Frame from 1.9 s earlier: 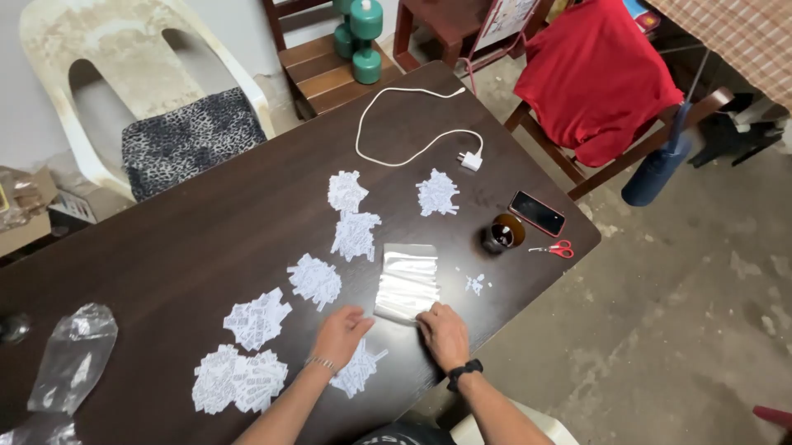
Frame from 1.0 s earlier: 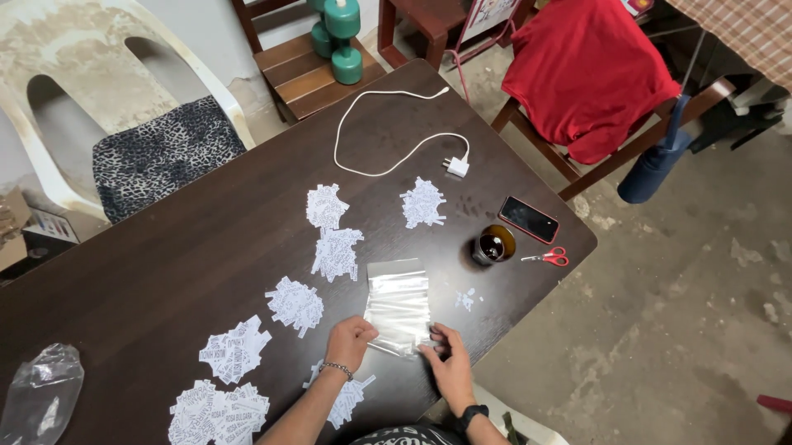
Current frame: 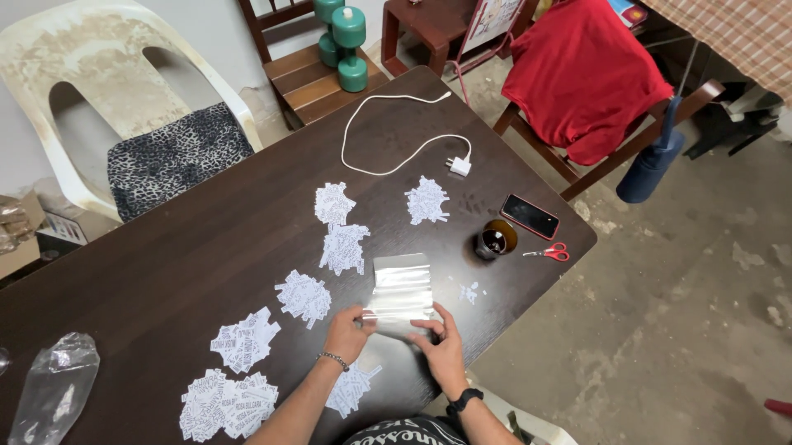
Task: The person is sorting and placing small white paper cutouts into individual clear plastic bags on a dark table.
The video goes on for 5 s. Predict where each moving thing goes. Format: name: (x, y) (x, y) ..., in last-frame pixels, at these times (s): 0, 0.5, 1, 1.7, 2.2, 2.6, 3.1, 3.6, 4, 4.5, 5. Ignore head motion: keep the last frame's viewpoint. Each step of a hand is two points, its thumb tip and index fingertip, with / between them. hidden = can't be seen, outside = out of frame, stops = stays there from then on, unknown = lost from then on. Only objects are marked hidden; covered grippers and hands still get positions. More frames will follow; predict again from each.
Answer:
clear plastic bag: (398, 314) (398, 320) (387, 334) outside outside outside (177, 356) (137, 441) (131, 443) outside outside
left hand: (373, 323)/(372, 325) (374, 316)/(378, 317) (362, 385)/(370, 390) (278, 428)/(282, 440) outside outside (88, 432)/(108, 417) (42, 440)/(51, 435) (135, 412)/(111, 378) (139, 427)/(140, 418) (142, 432)/(145, 425)
right hand: (408, 334)/(432, 304) (412, 334)/(414, 318) (404, 336)/(421, 306) (416, 330)/(424, 295) outside/(279, 408) outside (256, 278)/(259, 271) (224, 372)/(227, 286) (127, 389)/(129, 355) (143, 392)/(150, 385) (147, 378)/(134, 371)

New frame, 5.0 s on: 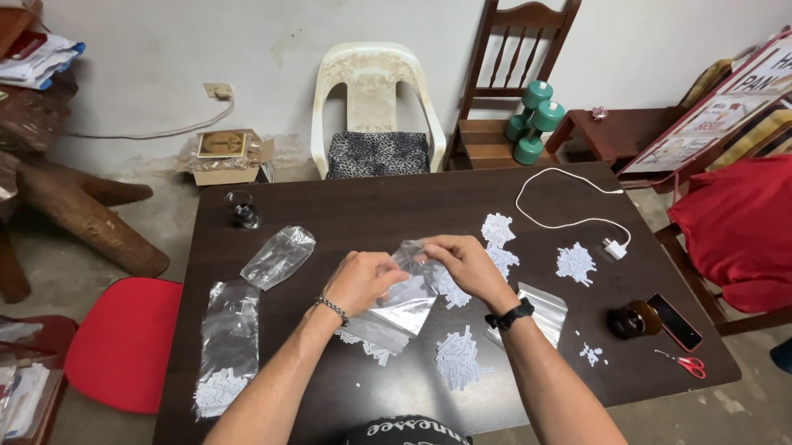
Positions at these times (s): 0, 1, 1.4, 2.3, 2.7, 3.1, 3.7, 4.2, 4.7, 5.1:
clear plastic bag: (398, 300) (467, 221) (482, 257) (513, 279) (513, 289) (489, 293) (464, 299) (453, 307) (401, 309) (393, 313)
pile of white paper cutouts: (371, 340) (371, 340) (379, 329) (380, 334) (367, 333) (343, 352) (339, 350) (338, 360) stops
left hand: (404, 278)/(399, 278) (341, 337)/(332, 345) (387, 339)/(346, 305) (395, 345)/(367, 314) (397, 335)/(376, 311) (335, 342)/(327, 326) (370, 377)/(326, 325) (351, 367)/(330, 334) (342, 374)/(324, 356) (328, 374)/(329, 361)
right hand: (422, 248)/(411, 242) (543, 200)/(536, 195) (551, 252)/(540, 239) (585, 278)/(577, 274) (581, 286)/(572, 284) (548, 285)/(540, 281) (524, 284)/(518, 283) (517, 289)/(510, 288) (450, 288)/(442, 290) (427, 294)/(427, 299)

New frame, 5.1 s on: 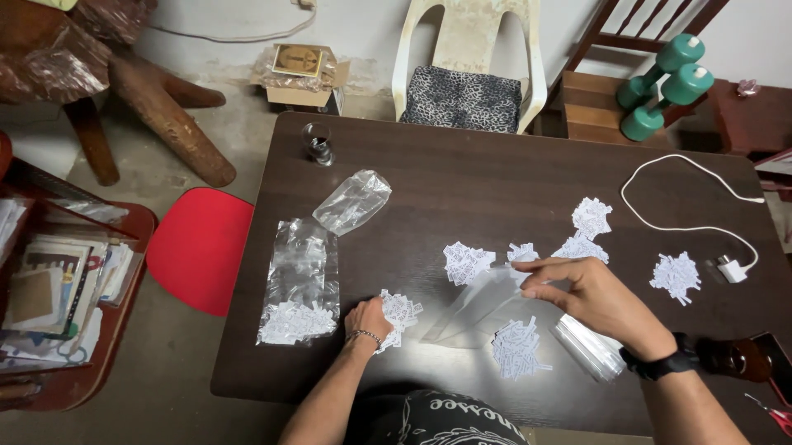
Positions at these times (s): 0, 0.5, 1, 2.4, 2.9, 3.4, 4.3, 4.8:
clear plastic bag: (476, 303) (463, 295) (398, 284) (366, 290) (364, 296) (367, 301) (388, 259) (464, 269)
pile of white paper cutouts: (395, 318) (392, 318) (336, 295) (367, 278) (372, 273) (378, 323) (378, 323) (395, 315)
left hand: (379, 326)/(381, 313) (390, 328)/(379, 309) (347, 293)/(324, 295) (362, 286)/(373, 281) (363, 290)/(370, 275) (359, 285)/(363, 283) (363, 305)/(352, 287) (415, 332)/(408, 299)
right hand: (523, 294)/(519, 297) (490, 284)/(492, 287) (426, 297)/(429, 297) (369, 305)/(380, 306) (373, 300)/(386, 301) (374, 301)/(379, 305) (417, 264)/(416, 264) (496, 277)/(493, 275)

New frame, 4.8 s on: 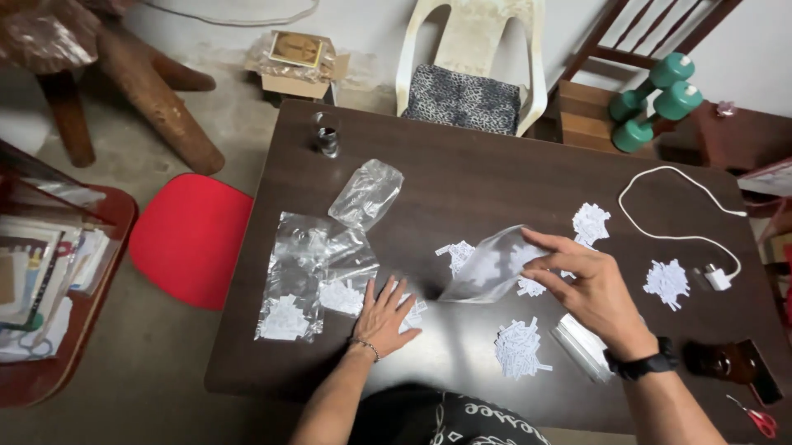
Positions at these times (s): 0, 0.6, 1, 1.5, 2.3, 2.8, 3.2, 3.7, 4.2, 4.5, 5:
clear plastic bag: (491, 266) (486, 264) (503, 269) (500, 272) (461, 286) (410, 295) (421, 296) (454, 266) (501, 282) (516, 284) (508, 289)
pile of white paper cutouts: (402, 311) (391, 320) (393, 318) (389, 326) (378, 327) (398, 270) (395, 339) (395, 339) (409, 331) stops
left hand: (421, 330)/(414, 296) (381, 325)/(361, 289) (390, 332)/(399, 331) (378, 323)/(382, 320) (372, 324)/(373, 313) (410, 270)/(404, 261) (413, 296)/(418, 279) (375, 319)/(357, 291) (425, 338)/(404, 302) (408, 327)/(397, 292) (406, 327)/(402, 320)
right hand: (525, 274)/(521, 273) (530, 276)/(526, 274) (538, 281)/(533, 279) (537, 285)/(532, 284) (485, 300)/(484, 300) (428, 310)/(427, 310) (426, 310)/(423, 310) (483, 280)/(481, 281) (533, 296)/(529, 298) (549, 303)/(546, 302) (538, 305)/(535, 305)

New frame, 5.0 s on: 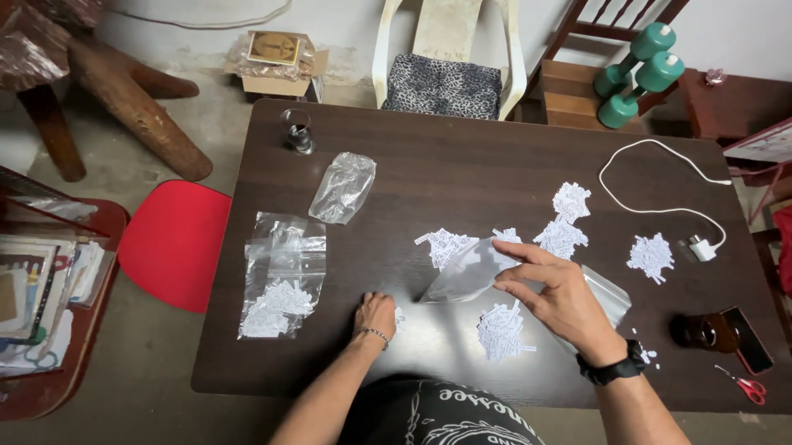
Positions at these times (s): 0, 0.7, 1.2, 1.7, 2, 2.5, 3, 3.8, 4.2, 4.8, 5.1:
clear plastic bag: (468, 272) (444, 275) (423, 279) (424, 265) (421, 275) (442, 268) (447, 265) (448, 266) (445, 270) (440, 277) (437, 281)
pile of white paper cutouts: (391, 320) (374, 288) (375, 315) (375, 340) (375, 340) (383, 321) (386, 325) (391, 336) (388, 340) (393, 357) (387, 339)
left hand: (393, 317)/(389, 311) (379, 294)/(367, 287) (421, 280)/(424, 262) (317, 376)/(333, 357) (350, 369)/(340, 352) (381, 331)/(377, 314) (385, 327)/(381, 312) (379, 337)/(380, 334) (376, 336)/(381, 334) (384, 354)/(386, 355) (381, 346)/(391, 335)
right hand: (497, 286)/(495, 286) (467, 289)/(466, 289) (429, 295)/(429, 296) (452, 279)/(449, 278) (448, 284)/(447, 287) (468, 280)/(468, 281) (474, 279)/(473, 280) (473, 279)/(473, 281) (471, 283)/(471, 283) (467, 288)/(468, 290) (462, 294)/(462, 299)

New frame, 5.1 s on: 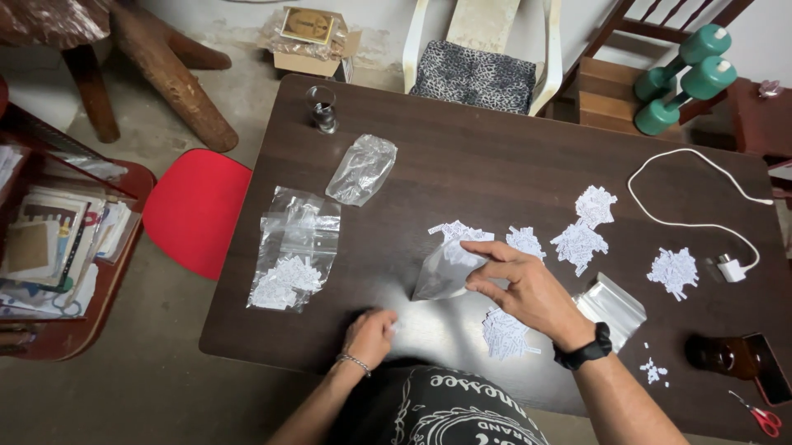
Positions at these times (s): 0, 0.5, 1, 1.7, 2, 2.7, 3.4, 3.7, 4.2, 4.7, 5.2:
clear plastic bag: (445, 271) (433, 270) (448, 265) (356, 270) (302, 251) (315, 206) (315, 206) (315, 206) (315, 206) (315, 206) hidden
pile of white paper cutouts: (391, 325) hidden hidden (349, 318) (296, 292) hidden hidden hidden hidden hidden hidden
stack of clear plastic bags: (609, 313) (609, 313) (609, 313) (609, 313) (609, 313) (609, 313) (621, 317) (621, 317) (627, 319) (637, 319) (643, 320)
left hand: (385, 331)/(396, 322) (433, 274)/(427, 262) (401, 298)/(376, 260) (347, 281)/(353, 283) (299, 238)/(279, 227) (534, 311)/(521, 299) (556, 305)/(555, 309) (547, 302)/(552, 303) (540, 315)/(550, 302) (547, 308)/(563, 301) (562, 346)/(580, 306)
right hand: (469, 287)/(469, 291) (441, 297)/(440, 297) (473, 277)/(472, 279) (446, 309)/(444, 278) (474, 377)/(468, 360) (580, 355)/(595, 344) (573, 363)/(588, 353) (587, 361)/(587, 352) (613, 356)/(612, 340) (583, 344)/(611, 324) (593, 345)/(587, 342)

